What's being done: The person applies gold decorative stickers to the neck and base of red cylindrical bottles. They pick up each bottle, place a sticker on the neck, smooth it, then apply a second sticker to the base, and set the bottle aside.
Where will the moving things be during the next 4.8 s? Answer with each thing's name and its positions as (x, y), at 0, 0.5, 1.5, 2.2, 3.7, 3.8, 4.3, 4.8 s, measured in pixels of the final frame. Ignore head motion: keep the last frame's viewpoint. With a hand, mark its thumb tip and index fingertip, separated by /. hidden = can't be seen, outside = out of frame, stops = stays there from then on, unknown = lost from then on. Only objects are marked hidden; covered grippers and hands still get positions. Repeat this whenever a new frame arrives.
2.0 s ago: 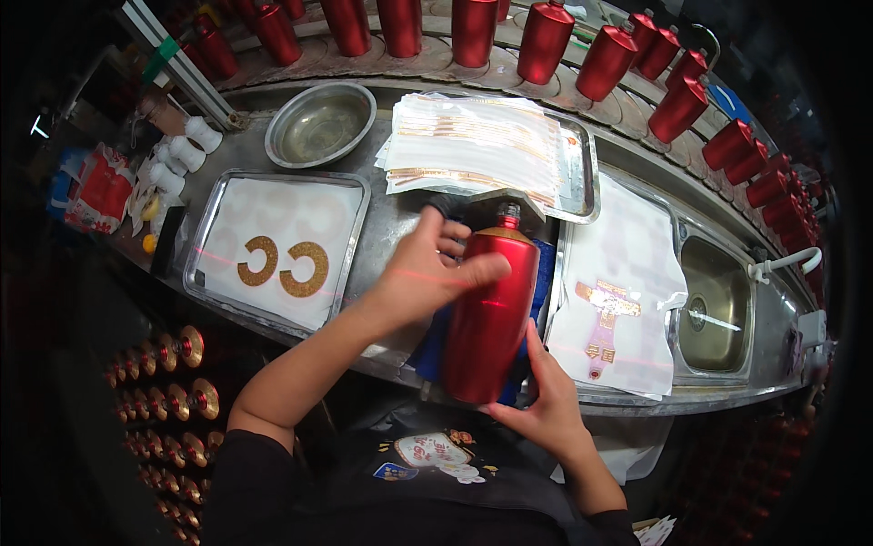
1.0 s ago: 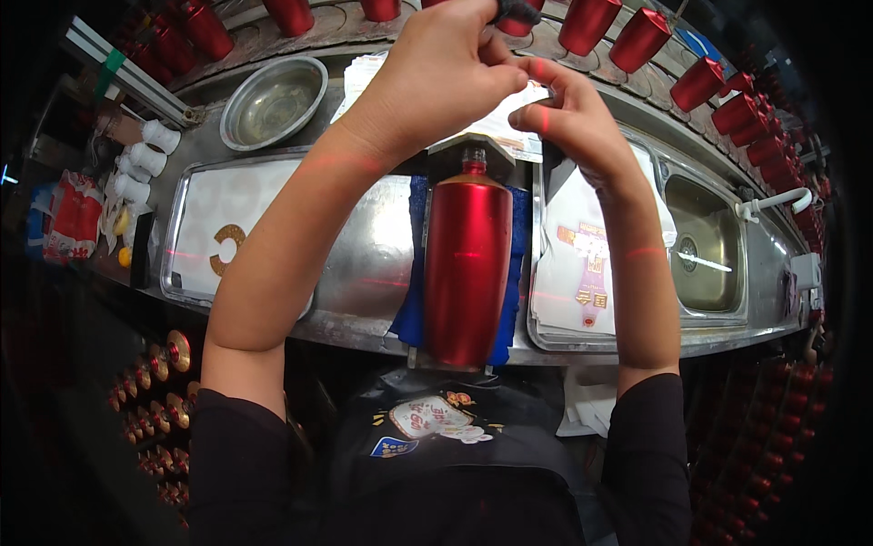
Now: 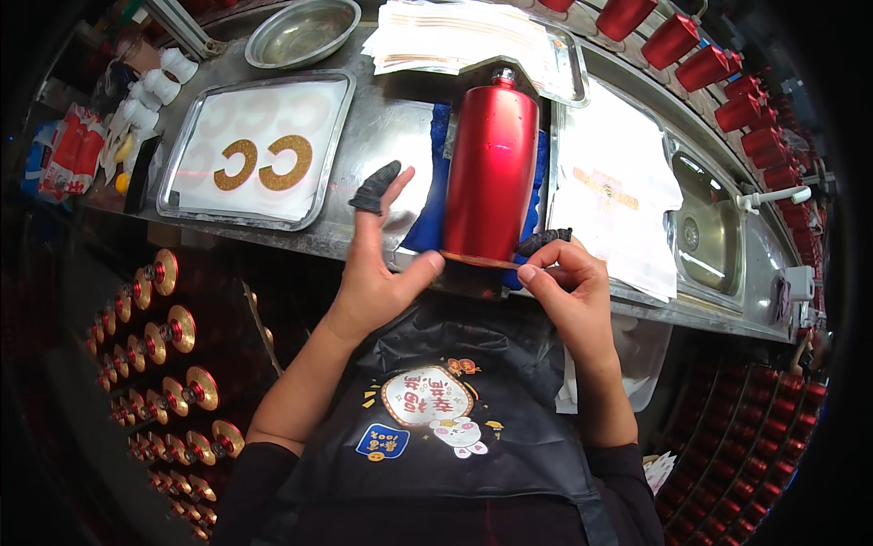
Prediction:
thin gold strip sticker: (482, 261) (496, 266) (508, 264) (491, 265) (489, 259) (490, 259) (475, 259) (476, 262)
dark blue squeegee card: hidden hidden (567, 335) (561, 339) (539, 330) (538, 330) (530, 330) (553, 339)
left hand: (435, 259)/(400, 170) (462, 267)/(423, 169) (483, 276)/(438, 176) (448, 240)/(423, 167) (442, 287)/(441, 264) (444, 287)/(441, 267) (479, 269)/(475, 255) (443, 288)/(435, 246)
right hand: (520, 267)/(529, 274) (534, 276)/(540, 280) (555, 271)/(556, 283) (543, 274)/(547, 282) (523, 263)/(529, 271) (522, 263)/(529, 271) (509, 265)/(517, 269) (523, 275)/(533, 281)

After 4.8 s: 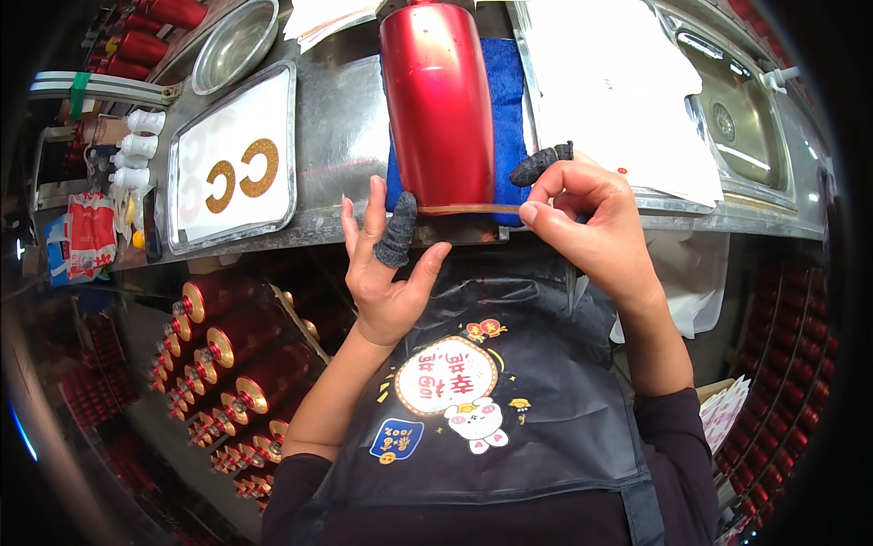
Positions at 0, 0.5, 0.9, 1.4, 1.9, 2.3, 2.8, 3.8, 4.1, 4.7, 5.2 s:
dark blue squeegee card: (576, 284) (569, 273) (553, 275) (572, 278) (559, 271) (567, 280) (572, 285) (562, 278) (568, 279) (552, 279) (560, 280)
left hand: (444, 245)/(419, 204) (446, 236)/(459, 204) (467, 213)/(432, 147) (444, 247)/(427, 212) (462, 212)/(471, 173) (437, 238)/(409, 200) (435, 241)/(419, 215) (441, 236)/(405, 186) (440, 244)/(423, 211) (455, 221)/(414, 161) (438, 242)/(423, 211)
right hand: (522, 212)/(538, 216) (518, 202)/(531, 206) (506, 210)/(516, 207) (520, 209)/(533, 211) (507, 207)/(519, 208) (511, 213)/(523, 216) (521, 209)/(533, 215) (511, 211)/(522, 213) (519, 208)/(530, 212) (502, 212)/(511, 213) (509, 206)/(518, 210)

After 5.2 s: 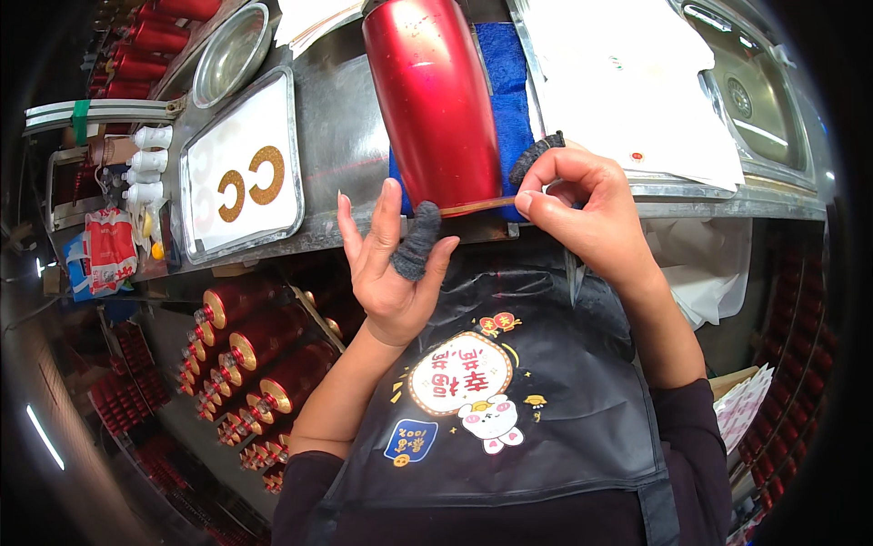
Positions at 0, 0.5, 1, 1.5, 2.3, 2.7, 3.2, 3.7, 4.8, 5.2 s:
red cylindrical bottle: (432, 98) (429, 97) (431, 103) (430, 104) (413, 103) (402, 102) (396, 92) (414, 95) (441, 102) (435, 112)
thin gold strip sticker: (471, 207) (465, 206) (471, 207) (482, 204) (437, 209) (407, 208) (418, 203) (430, 198) (462, 209) (458, 222)
dark blue squeegee card: (574, 278) (560, 272) hidden hidden hidden (491, 275) (538, 275) hidden (657, 218) (708, 139)
left hand: (450, 240)/(431, 211) (470, 213)/(440, 155) (418, 214)/(398, 162) (435, 214)/(409, 164) (433, 251)/(412, 213) (425, 237)/(419, 213) (431, 200)/(447, 141) (442, 192)/(379, 119) (456, 209)/(391, 141) (442, 233)/(380, 146)
right hand: (519, 202)/(529, 206) (506, 201)/(516, 204) (454, 218)/(506, 183) (460, 208)/(506, 183) (465, 195)/(488, 181) (460, 189)/(472, 176) (524, 191)/(507, 170) (498, 235)/(486, 213) (622, 144)/(631, 128) (673, 90)/(701, 69)

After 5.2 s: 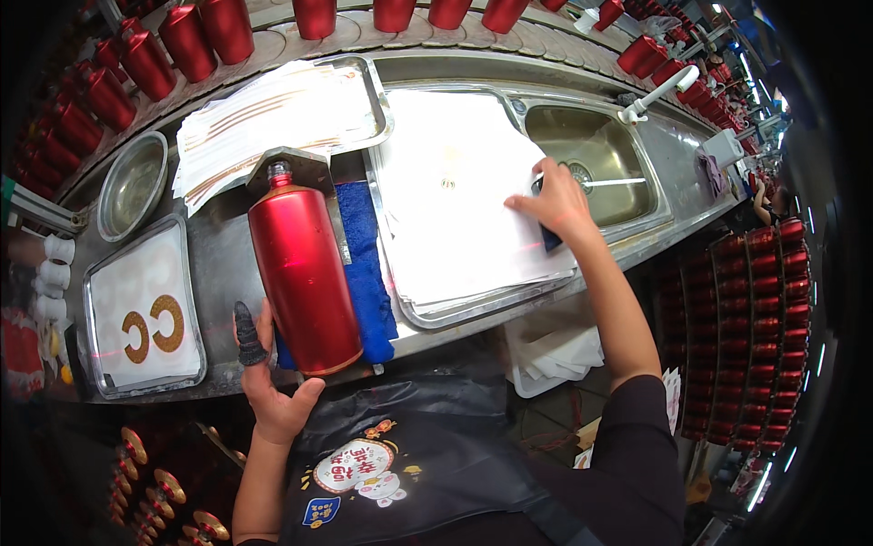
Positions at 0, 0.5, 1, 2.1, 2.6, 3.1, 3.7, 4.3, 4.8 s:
red cylindrical bottle: (306, 277) (317, 274) (321, 269) (316, 272) stops
thin gold strip sticker: (334, 369) (342, 370) (342, 363) (343, 364) (352, 363) (344, 368) (345, 371) (339, 370) (341, 366)
gold lettered label decal: (449, 184) (506, 159) (500, 166) (324, 276) (320, 280) (319, 279) (320, 283) (317, 281) (320, 276)
dark blue squeegee card: (548, 232) (563, 182) (550, 217) (417, 298) hidden hidden hidden hidden hidden
left hand: (323, 378)/(263, 306) (355, 372)/(286, 300) (357, 368)/(283, 290) (291, 324)/(254, 276) (338, 335)/(300, 255) (335, 326)/(296, 245) (336, 335)/(290, 251) (313, 329)/(251, 243) (313, 336)/(257, 240)
right hand: (512, 201)/(539, 172) (536, 141)/(543, 150) (531, 137)/(533, 134) (358, 234)/(358, 174) (358, 334)/(327, 266) (336, 302)/(311, 218) (349, 328)/(326, 239) (351, 301)/(336, 207) (355, 325)/(342, 206)

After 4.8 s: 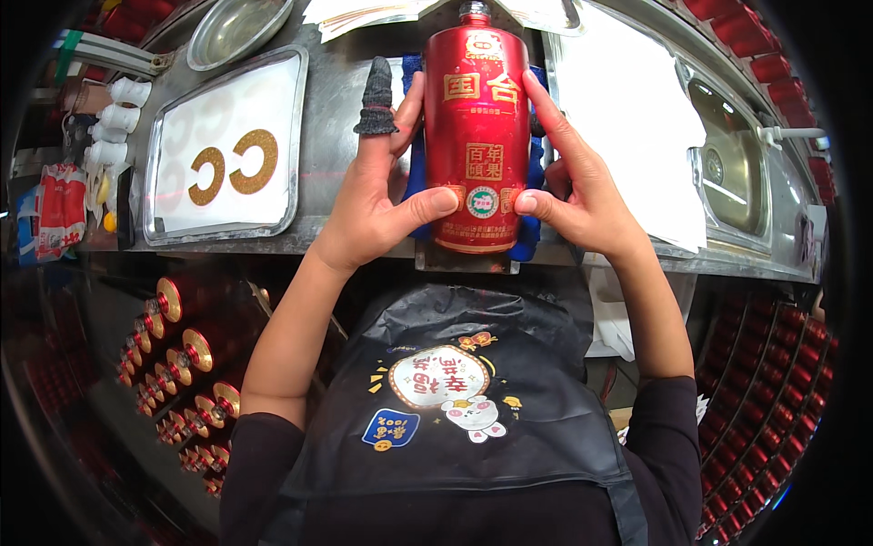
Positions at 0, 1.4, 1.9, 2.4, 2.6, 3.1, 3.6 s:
thin gold strip sticker: (475, 248) (478, 249) (479, 252) (488, 254) (489, 260) (500, 260) (502, 256)
gold lettered label decal: (483, 139) (482, 141) (479, 143) (490, 147) (496, 146) (502, 147) (505, 142)
dark blue squeegee card: hidden hidden (571, 253) (609, 181) (500, 202) (529, 9) (563, 54)
left hand: (462, 202)/(411, 79) (474, 222)/(454, 96) (473, 222)/(451, 98) (470, 246)/(408, 116) (475, 253)/(415, 124) (480, 257)/(421, 124) (486, 250)/(421, 124)
right hand: (511, 207)/(529, 76) (500, 197)/(498, 95) (495, 187)/(497, 79) (621, 161)/(611, 139) (512, 182)/(506, 144) (508, 26)/outside (551, 57)/(570, 28)

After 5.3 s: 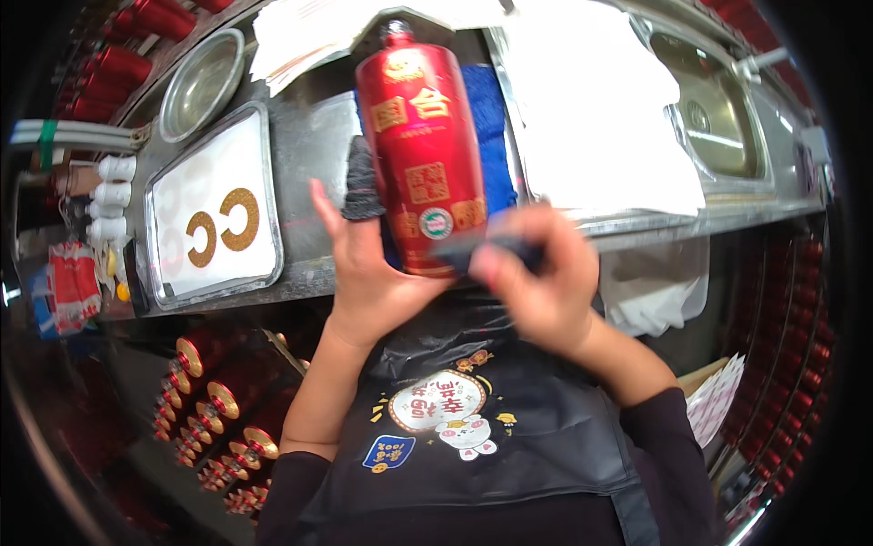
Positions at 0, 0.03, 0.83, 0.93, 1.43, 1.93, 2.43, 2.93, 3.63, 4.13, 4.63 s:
red cylindrical bottle: (420, 154) (419, 153) (426, 149) (432, 146) (431, 141) (434, 145) (443, 148) (436, 150) (432, 155) (432, 162) (460, 160)
thin gold strip sticker: (431, 272) (439, 269) (447, 258) (452, 258) (447, 261) (442, 265) (458, 259) (452, 264) (450, 268) (452, 267) (465, 245)
gold lettered label decal: (421, 157) (415, 156) (397, 155) (404, 152) (477, 152) (475, 146) (474, 140) (463, 149) (414, 163) (420, 166) (448, 152)
dark blue squeegee card: (484, 255) (492, 223) (521, 195) (538, 203) (447, 286) (476, 237) (481, 300) (449, 21) (534, 186) (552, 77) (523, 208)
left hand: (464, 271)/(393, 167) (463, 271)/(397, 170) (457, 260)/(395, 155) (462, 261)/(395, 154) (471, 239)/(391, 164) (466, 235)/(403, 160) (459, 252)/(384, 166) (470, 257)/(408, 174) (458, 278)/(396, 155) (306, 88)/(347, 103) outside/(408, 8)
right hand: (482, 227)/(492, 207) (493, 218)/(505, 203) (523, 184)/(540, 186) (524, 190)/(544, 191) (460, 279)/(449, 263) (476, 271)/(444, 254) (517, 282)/(494, 276) (446, 59)/(454, 43) (531, 195)/(541, 192) (540, 93)/(549, 79) (493, 228)/(506, 135)

